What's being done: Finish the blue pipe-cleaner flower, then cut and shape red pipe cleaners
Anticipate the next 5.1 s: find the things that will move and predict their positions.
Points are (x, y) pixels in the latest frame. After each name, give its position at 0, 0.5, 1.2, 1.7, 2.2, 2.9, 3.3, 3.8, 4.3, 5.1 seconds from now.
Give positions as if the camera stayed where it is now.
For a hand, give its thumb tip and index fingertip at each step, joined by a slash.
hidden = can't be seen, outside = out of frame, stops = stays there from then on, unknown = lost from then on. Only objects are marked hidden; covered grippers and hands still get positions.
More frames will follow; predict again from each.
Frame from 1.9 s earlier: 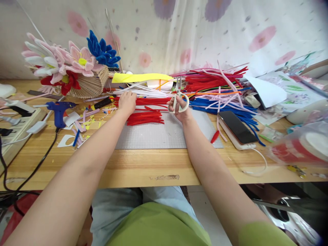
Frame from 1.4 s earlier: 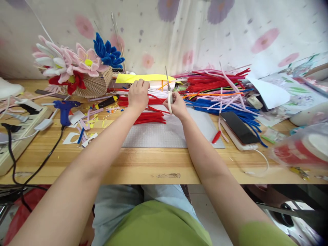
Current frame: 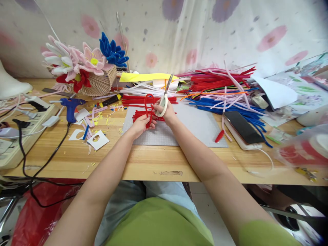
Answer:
white-handled scissors: (165, 99) (165, 99) (173, 95) (172, 100) (159, 111) (161, 106) (161, 105) (172, 106) (185, 100) (180, 93)
long red pipe cleaner: (149, 96) (150, 95) (156, 107) (144, 105) (141, 106) (152, 106) (152, 107) (144, 106) hidden hidden
bunch of short red pipe cleaners: (143, 117) (143, 117) (143, 117) (143, 117) (143, 117) (143, 117) (143, 117) (143, 117) (153, 115) (144, 114)
left hand: (152, 118)/(155, 118) (153, 117)/(154, 118) (151, 119)/(152, 124) (140, 117)/(142, 122) (136, 115)/(137, 119) (144, 118)/(144, 121) (145, 118)/(145, 121) (137, 114)/(138, 117) (141, 113)/(143, 107) (137, 93)/(136, 92)
right hand: (151, 104)/(159, 102) (152, 104)/(159, 102) (161, 101)/(167, 99) (167, 95)/(167, 103) (163, 99)/(151, 117) (168, 95)/(154, 109) (170, 94)/(157, 108) (177, 94)/(166, 112) (182, 95)/(179, 102) (174, 100)/(178, 97)

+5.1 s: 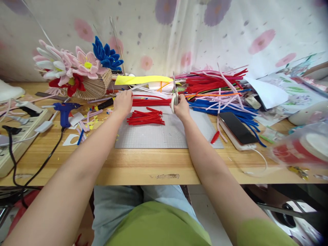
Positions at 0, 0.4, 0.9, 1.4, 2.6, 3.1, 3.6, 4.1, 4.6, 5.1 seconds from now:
white-handled scissors: (175, 96) (166, 97) (148, 111) (147, 112) (151, 115) (154, 110) stops
long red pipe cleaner: (149, 96) (147, 83) (140, 97) (141, 97) (133, 110) (145, 108) (148, 108) (148, 108) (148, 108) (146, 111)
left hand: (132, 97)/(131, 96) (139, 101)/(143, 105) (141, 114)/(144, 114) (141, 111)/(143, 114) (132, 115)/(133, 116) (141, 120)/(141, 119) stops
right hand: (170, 103)/(174, 99) (156, 104)/(161, 102) (145, 122)/(149, 115) (141, 121)/(146, 116) (155, 103)/(145, 123) (161, 99)/(146, 115) (163, 97)/(149, 112) (161, 98)/(147, 115) (163, 99)/(147, 114) (165, 97)/(152, 111)

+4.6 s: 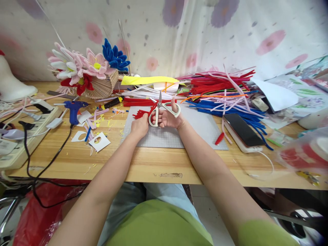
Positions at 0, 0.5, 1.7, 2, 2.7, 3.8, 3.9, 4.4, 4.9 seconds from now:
white-handled scissors: (161, 108) (161, 107) (194, 114) (193, 112) (197, 114) stops
bunch of short red pipe cleaners: (142, 115) (142, 115) (154, 118) (156, 118) (152, 114) (151, 108) (151, 108) (150, 108) (145, 108)
folded red pipe cleaner piece: hidden hidden (159, 110) (159, 110) (168, 107) (172, 119) stops
left hand: (147, 119)/(147, 119) (146, 119)/(147, 119) (157, 127)/(152, 109) (155, 124)/(154, 112) (147, 116)/(152, 111) (142, 112)/(145, 111) (142, 112)/(145, 110) (143, 108)/(146, 107) (148, 114)/(151, 114)
right hand: (168, 98)/(153, 113) (170, 97)/(157, 110) (194, 118)/(198, 116) (195, 113)/(198, 111) (168, 108)/(168, 106) (178, 114)/(178, 114) (178, 114)/(178, 115) (173, 110)/(172, 105) (151, 110)/(153, 110)

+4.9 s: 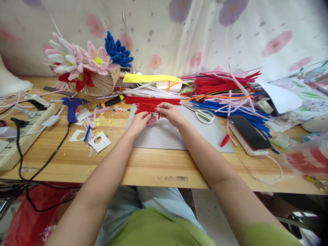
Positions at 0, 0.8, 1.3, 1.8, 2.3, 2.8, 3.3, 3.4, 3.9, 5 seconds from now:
short red pipe cleaner piece: (155, 112) (153, 120) (152, 120) (156, 119) (155, 115) (156, 115) (158, 117) (157, 117) (154, 118) (153, 116)
left hand: (151, 114)/(154, 114) (157, 122)/(159, 119) (157, 124)/(158, 118) (159, 124)/(153, 112) (158, 121)/(157, 113) (158, 121)/(159, 116) (158, 123)/(155, 113) (159, 123)/(155, 112) (154, 121)/(151, 111) (153, 121)/(152, 116)
right hand: (155, 109)/(157, 110) (151, 118)/(156, 119) (152, 116)/(156, 118) (156, 112)/(159, 115) (156, 107)/(154, 110) (154, 109)/(155, 110) (156, 110)/(159, 111) (156, 109)/(159, 111) (157, 115)/(157, 112) (164, 107)/(163, 107)

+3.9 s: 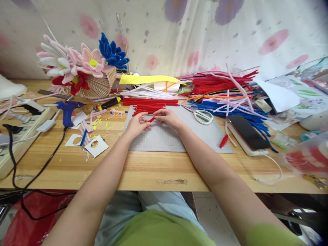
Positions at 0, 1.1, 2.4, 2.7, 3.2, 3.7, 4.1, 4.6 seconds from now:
short red pipe cleaner piece: (152, 120) (150, 119) (152, 130) stops
short red pipe cleaner piece: hidden hidden hidden (148, 112) (149, 113) (148, 114) (149, 115) (154, 118)
left hand: (152, 123)/(148, 113) (151, 123)/(149, 118) (139, 112)/(134, 102) (141, 113)/(144, 112) (152, 119)/(153, 121) (153, 122)/(153, 123) stops
right hand: (154, 117)/(154, 114) (161, 109)/(160, 109) (160, 107)/(157, 108) (157, 109)/(157, 110) (151, 117)/(154, 119) (149, 119)/(152, 118) (149, 120)/(153, 120) (155, 111)/(154, 114)

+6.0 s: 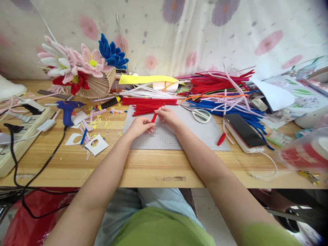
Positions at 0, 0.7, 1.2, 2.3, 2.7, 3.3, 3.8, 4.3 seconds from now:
short red pipe cleaner piece: (154, 118) (149, 124) (149, 124) (149, 124) hidden hidden hidden hidden
short red pipe cleaner piece: hidden hidden (150, 113) (146, 106) (147, 110) (150, 111) (150, 114) (154, 117)
left hand: (158, 124)/(154, 125) (145, 119)/(147, 114) (146, 121)/(143, 107) (146, 112)/(147, 113) (150, 117)/(150, 118) (153, 120)/(152, 120) (154, 123)/(153, 120) (156, 125)/(153, 116)
right hand: (153, 109)/(161, 114) (161, 112)/(158, 111) (162, 110)/(159, 110) (151, 112)/(152, 114) (147, 117)/(151, 118) (150, 118)/(155, 118) (150, 118)/(154, 118) (154, 109)/(158, 111)

